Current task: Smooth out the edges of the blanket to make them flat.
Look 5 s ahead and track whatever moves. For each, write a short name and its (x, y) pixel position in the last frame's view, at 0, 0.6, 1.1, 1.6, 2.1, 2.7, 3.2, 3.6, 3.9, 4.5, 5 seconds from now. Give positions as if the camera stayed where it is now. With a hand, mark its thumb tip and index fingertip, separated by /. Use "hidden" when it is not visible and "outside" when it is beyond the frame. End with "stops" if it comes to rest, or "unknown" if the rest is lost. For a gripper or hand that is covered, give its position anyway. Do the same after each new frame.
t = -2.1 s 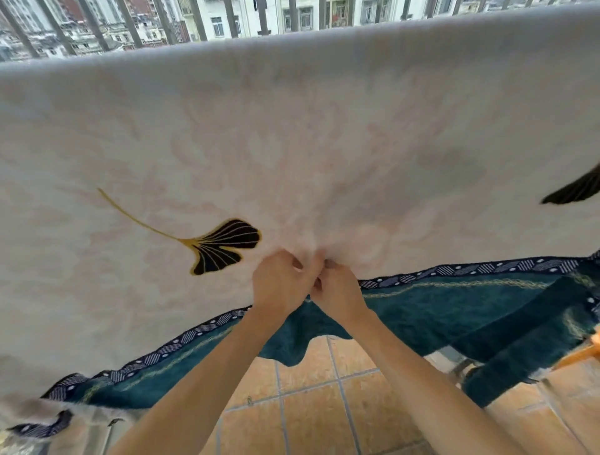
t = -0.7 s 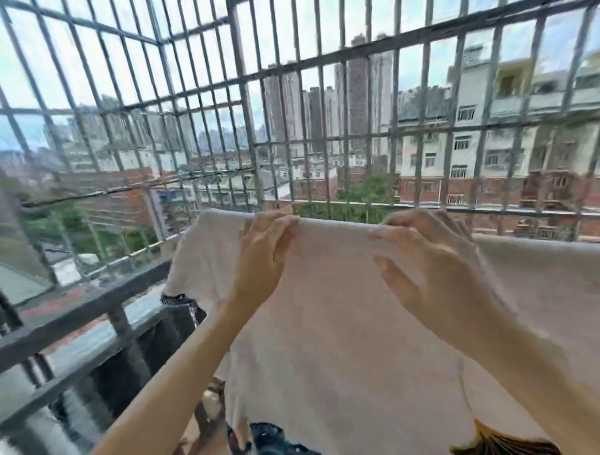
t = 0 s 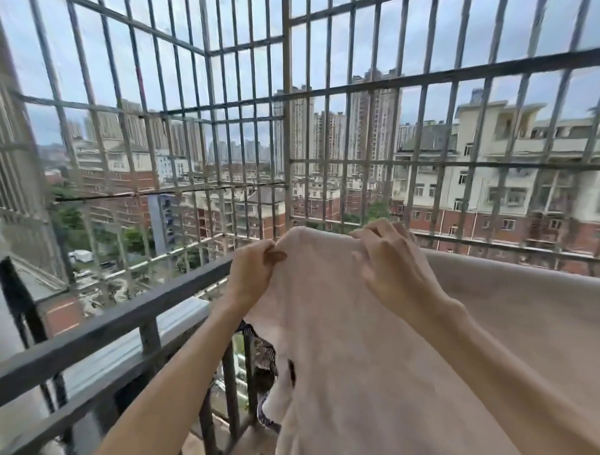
pink and teal blanket with ginkgo leaf pattern: (403, 352) (414, 359) (592, 405) outside hidden hidden hidden hidden hidden hidden hidden
left hand: (281, 250)/(276, 261) (328, 227)/(337, 219) (533, 270)/(522, 271) outside unknown
right hand: (360, 254)/(358, 239) (363, 256)/(364, 238) outside outside unknown

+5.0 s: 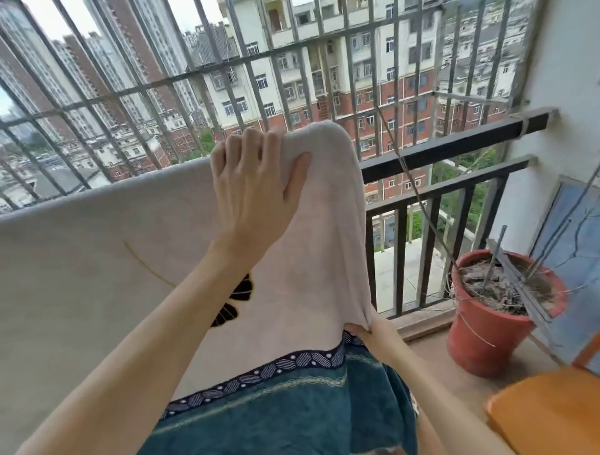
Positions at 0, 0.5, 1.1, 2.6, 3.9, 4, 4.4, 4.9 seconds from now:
pink and teal blanket with ginkgo leaf pattern: (258, 300) (229, 278) (244, 270) (230, 269) (329, 230) (341, 239) (326, 272) (325, 254)
left hand: (300, 150)/(275, 136) (333, 327)/(338, 304) (380, 326)/(357, 347) (387, 296)/(386, 339) (388, 231)/(397, 249) (385, 256)/(399, 267) (374, 300)/(390, 314) (367, 288)/(393, 289)
right hand: (346, 324)/(353, 305) (439, 310)/(428, 310) (396, 325)/(408, 315) (365, 283)/(352, 279) (415, 259)/(409, 263) (384, 243)/(377, 251) (325, 267)/(328, 271) (319, 237)/(326, 241)

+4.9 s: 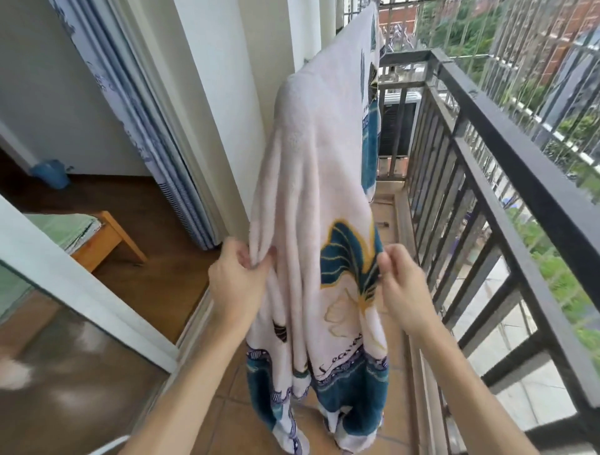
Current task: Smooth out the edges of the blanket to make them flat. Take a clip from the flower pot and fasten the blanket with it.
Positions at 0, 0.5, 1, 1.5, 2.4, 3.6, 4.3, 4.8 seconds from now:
pink and teal blanket with ginkgo leaf pattern: (319, 225) (318, 214) (311, 223) (325, 196) (320, 199) (338, 150) (315, 101) (298, 117)
left hand: (271, 252)/(251, 263) (322, 275)/(302, 277) (264, 280)/(259, 290) (311, 203)/(269, 165) (259, 129)/(287, 141) (320, 57)/(347, 41) (304, 105)/(317, 90) (267, 146)/(280, 133)
right hand: (382, 254)/(377, 262) (331, 278)/(339, 286) (347, 277)/(351, 284) (316, 205)/(306, 192) (325, 187)/(325, 181) (303, 115)/(318, 116) (279, 138)/(296, 146) (201, 170)/(208, 168)

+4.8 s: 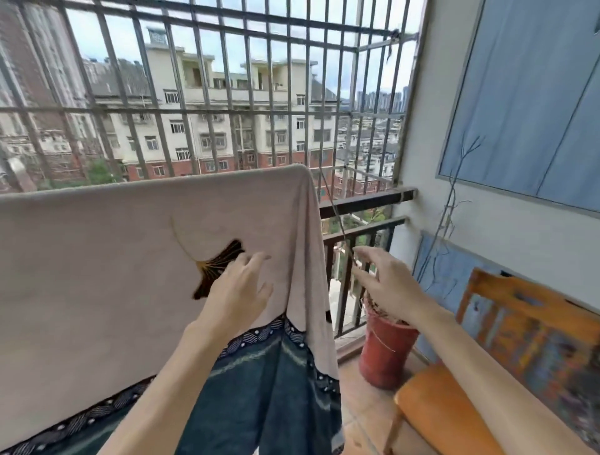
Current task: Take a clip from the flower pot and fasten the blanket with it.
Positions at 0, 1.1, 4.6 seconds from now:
pink and teal blanket with ginkgo leaf pattern: (169, 300) (169, 300) outside
left hand: (271, 278)/(269, 251) outside outside
right hand: (353, 267)/(354, 245) outside outside

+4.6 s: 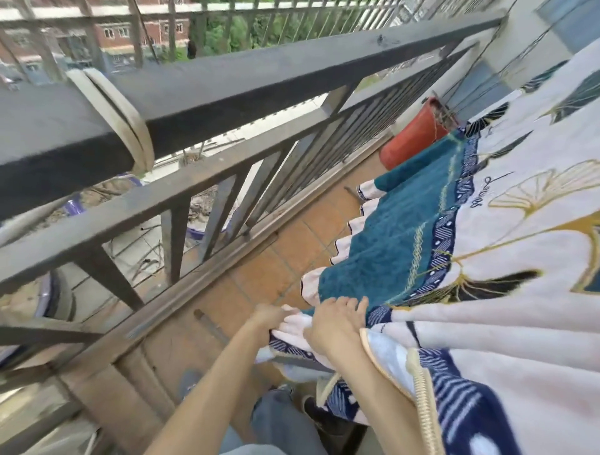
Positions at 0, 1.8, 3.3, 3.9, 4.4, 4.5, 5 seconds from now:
pink and teal blanket with ginkgo leaf pattern: (487, 272) (443, 321) (451, 180) hidden hidden hidden (417, 105)
left hand: (291, 312)/(287, 319) (337, 350)/(334, 364) (362, 422)/(346, 427) unknown

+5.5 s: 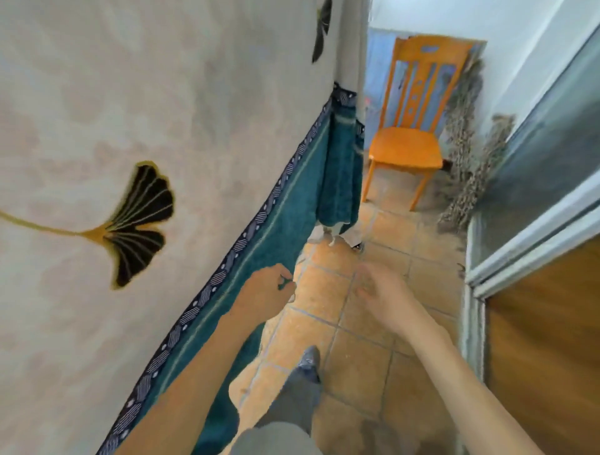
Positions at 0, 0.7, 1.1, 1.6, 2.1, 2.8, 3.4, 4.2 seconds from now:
pink and teal blanket with ginkgo leaf pattern: (159, 197) (159, 197) (159, 197) (159, 197) (292, 39) outside outside outside
left hand: (292, 283)/(289, 279) (375, 143)/(375, 143) (404, 119)/(401, 120) (387, 110)/(382, 118) (350, 85)/(353, 91) outside outside outside
right hand: (356, 288)/(352, 264) (417, 143)/(420, 131) (448, 115)/(449, 108) (427, 94)/(422, 91) (364, 62)/(361, 62) outside outside outside

